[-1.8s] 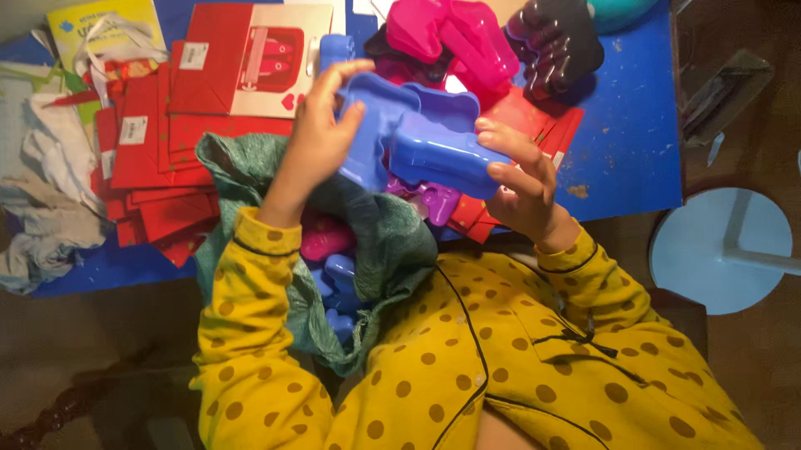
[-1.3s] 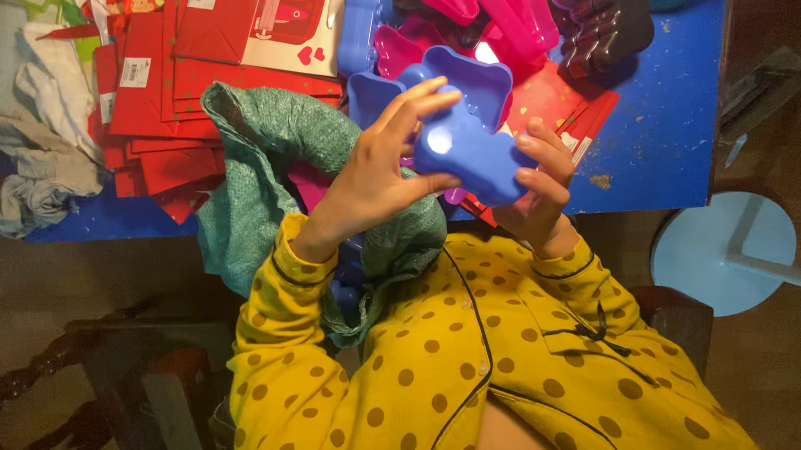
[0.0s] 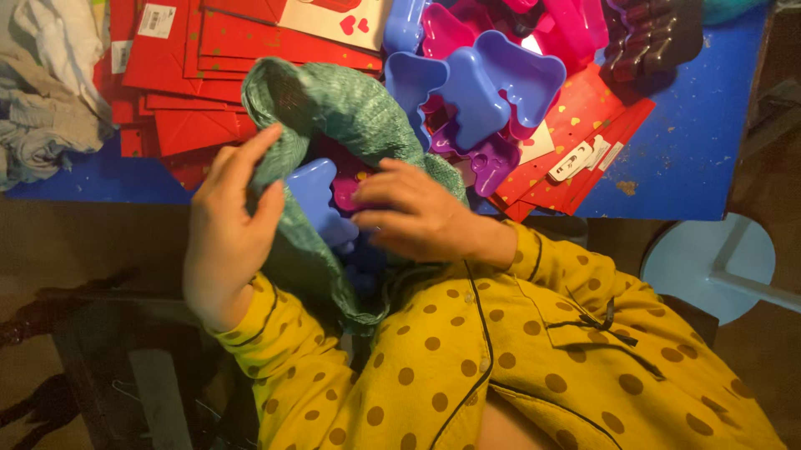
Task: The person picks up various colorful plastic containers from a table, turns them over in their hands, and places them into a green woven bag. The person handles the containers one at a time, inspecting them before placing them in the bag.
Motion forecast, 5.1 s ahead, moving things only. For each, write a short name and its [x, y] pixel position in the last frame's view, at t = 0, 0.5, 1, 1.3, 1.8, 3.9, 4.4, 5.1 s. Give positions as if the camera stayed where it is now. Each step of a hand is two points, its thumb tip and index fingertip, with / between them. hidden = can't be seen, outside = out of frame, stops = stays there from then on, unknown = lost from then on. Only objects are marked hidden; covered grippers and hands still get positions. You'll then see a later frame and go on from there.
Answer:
green woven bag: [344, 181] [369, 197] [369, 197] [369, 197] [369, 197] [351, 117] [329, 123] [327, 110]
blue controller-shaped box with lid: [405, 21] [408, 1] [425, 9] [474, 93] [516, 86] hidden hidden hidden
blue plastic tray: [523, 72] [523, 72] [523, 72] [523, 72] [523, 72] [523, 72] [523, 72] [563, 77]
blue plastic tray: [473, 98] [477, 74] [523, 53] [507, 48] [482, 41] hidden hidden hidden
left hand: [284, 182]/[273, 125] [421, 40]/outside [414, 51]/outside [435, 128]/[433, 73] [389, 173]/[359, 108] [366, 6]/outside [379, 59]/outside [519, 95]/[492, 14]
right hand: [378, 232]/[360, 213] [473, 116]/[492, 53] [512, 91]/[556, 32] [498, 103]/[537, 43] [515, 115]/[489, 106] [513, 22]/outside [518, 78]/[535, 17] [580, 95]/[576, 51]

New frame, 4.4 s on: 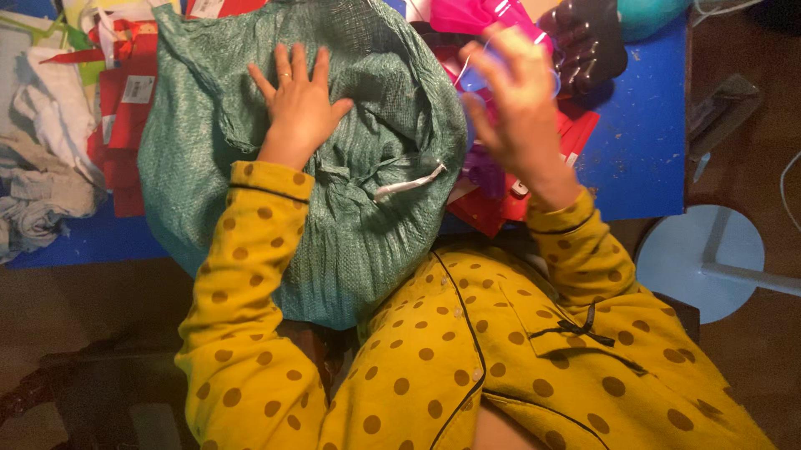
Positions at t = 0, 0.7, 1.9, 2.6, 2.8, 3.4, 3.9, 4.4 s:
green woven bag: [307, 162] [295, 149] stops
blue plastic tray: [482, 72] [498, 102] [518, 91] stops
pink plastic tray: [461, 13] [461, 13] [457, 120] [470, 127] [481, 142] [481, 154] [483, 166] [496, 175]
left hand: [350, 101]/[321, 46] [477, 118]/[440, 53] [460, 172]/[407, 96] [465, 183]/[417, 109] [470, 197]/[431, 121] [480, 219]/[414, 150] [480, 225]/[427, 158] [498, 238]/[477, 201]
right hand: [470, 104]/[474, 52] [529, 112]/[516, 76] [550, 87]/[621, 23] [557, 105]/[591, 70] [500, 131]/[518, 106] [544, 117]/[554, 123] [532, 127]/[539, 134] [526, 136]/[534, 140]

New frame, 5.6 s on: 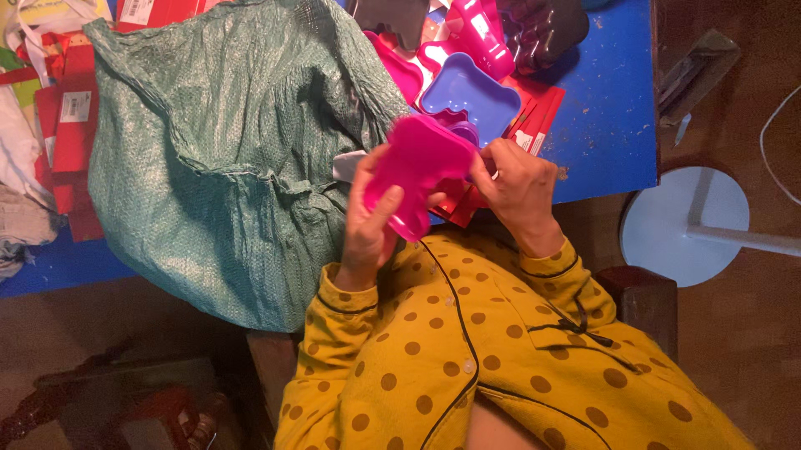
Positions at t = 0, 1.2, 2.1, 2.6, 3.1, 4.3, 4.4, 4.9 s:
blue plastic tray: [471, 95] [471, 95] [471, 95] [471, 95] [471, 95] [471, 95] [471, 95] [480, 109]
blue plastic tray: hidden [375, 112] [379, 85] [381, 105] [471, 65] [431, 159] [438, 158] [478, 101]
pink plastic tray: [417, 169] [312, 155] [377, 144] [429, 173] [417, 161] [381, 169] stops
left hand: [397, 195]/[393, 153] [293, 171]/[279, 145] [357, 161]/[342, 138] [424, 202]/[432, 198] [396, 174]/[382, 145] [408, 167]/[403, 157] [420, 168]/[412, 152] [457, 132]/[445, 89]
right hand: [472, 154]/[486, 162] [395, 162]/[378, 130] [394, 158]/[376, 119] [378, 130]/[371, 62] [482, 96]/[518, 44] [466, 152]/[475, 124] [478, 143]/[481, 122] [515, 98]/[531, 84]

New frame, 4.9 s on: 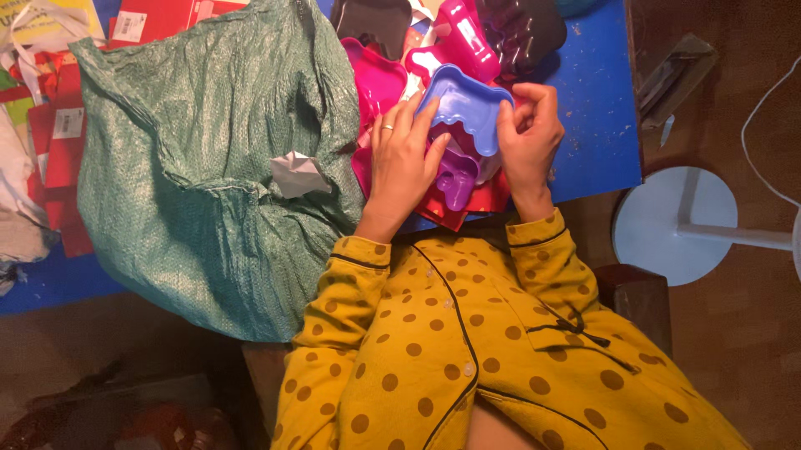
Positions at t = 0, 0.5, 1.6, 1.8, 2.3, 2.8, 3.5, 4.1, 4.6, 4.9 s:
blue plastic tray: [467, 112] [474, 131] [465, 154] [469, 154] [476, 136] [471, 139] [586, 116] [570, 130] stops
blue plastic tray: [467, 106] [476, 112] [465, 137] [470, 137] [479, 143] [474, 143] [586, 116] [570, 126] stops
pink plastic tray: [376, 77] [376, 77] [376, 77] [376, 77] [376, 77] [376, 77] [376, 77] [376, 77] [376, 77] [364, 63]
left hand: [447, 137]/[434, 95] [427, 136]/[421, 89] [449, 170]/[425, 137] [456, 176]/[435, 136] [455, 160]/[441, 133] [444, 154]/[437, 136] [428, 137]/[424, 117] [376, 131]/[388, 110] [334, 134]/[317, 89] [364, 137]/[348, 117]
right hand: [503, 103]/[519, 88] [519, 121]/[526, 102] [508, 144]/[525, 84] [515, 146]/[518, 89] [512, 118]/[506, 96] [489, 160]/[495, 101] [626, 112]/[626, 91] [549, 117]/[566, 87] [402, 107]/[400, 86] [399, 85]/[398, 51]

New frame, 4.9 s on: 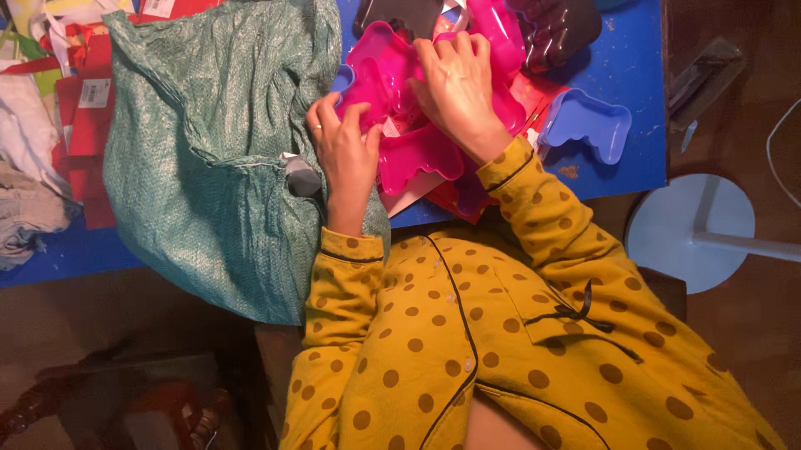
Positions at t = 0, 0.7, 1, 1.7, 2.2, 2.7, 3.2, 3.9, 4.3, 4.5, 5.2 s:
blue plastic tray: [340, 81] [336, 117] [334, 134] [514, 123] [603, 134] [578, 145] [573, 143] [593, 123] stops
pink plastic tray: [365, 98] [292, 75] [296, 81] [410, 114] [440, 144] [499, 196] [486, 188] [481, 176] [494, 152] [464, 153] [412, 151]
pink plastic tray: [386, 55] [412, 63] [411, 74] stops
left hand: [378, 129]/[363, 108] [293, 102]/[291, 94] [269, 107]/[276, 81] [365, 116]/[382, 116] [414, 159]/[417, 126] [482, 212]/[489, 201] [475, 202]/[481, 188] [477, 182]/[483, 166] [494, 198]/[499, 159] [451, 166]/[432, 126] [407, 181]/[382, 144]
right hand: [416, 78]/[417, 45] [448, 62]/[446, 40] [389, 124]/[391, 73] [522, 128]/[528, 120] [613, 95]/[613, 82] [539, 135]/[556, 102] [510, 167]/[545, 109] [516, 161]/[552, 98] [492, 172]/[498, 118] [466, 152]/[468, 127] [416, 196]/[435, 124]

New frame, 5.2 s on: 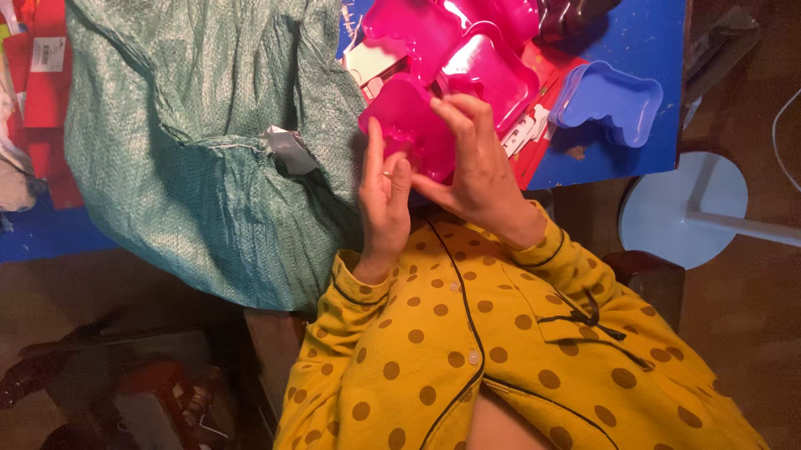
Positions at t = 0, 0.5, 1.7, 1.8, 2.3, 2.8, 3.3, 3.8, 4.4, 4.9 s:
pink plastic tray: [412, 149] [412, 149] [412, 149] [412, 149] [412, 149] [403, 140] [404, 133] [405, 134] [411, 133] [408, 143]
pink plastic tray: [411, 27] [411, 27] [409, 48] [419, 53] [510, 135] [404, 130] [403, 129] [405, 131] [411, 131] hidden
pink plastic tray: [491, 72] [491, 72] [491, 72] [491, 72] [491, 72] [491, 72] [491, 72] [489, 70] [510, 149] [410, 134]
left hand: [404, 160]/[377, 117] [344, 151]/[320, 122] [375, 136]/[365, 95] [371, 138]/[362, 97] [362, 135]/[352, 102] [342, 121]/[351, 102] [378, 134]/[362, 97] [369, 132]/[357, 101] [382, 134]/[359, 104] [357, 133]/[358, 98]
right hand: [414, 176]/[438, 98] [447, 117]/[439, 110] [459, 27]/[463, 15] [469, 34]/[466, 20] [465, 117]/[447, 102] [443, 97]/[436, 82] [440, 99]/[435, 83] [532, 65]/[542, 48] [475, 123]/[473, 111] [443, 105]/[445, 94]

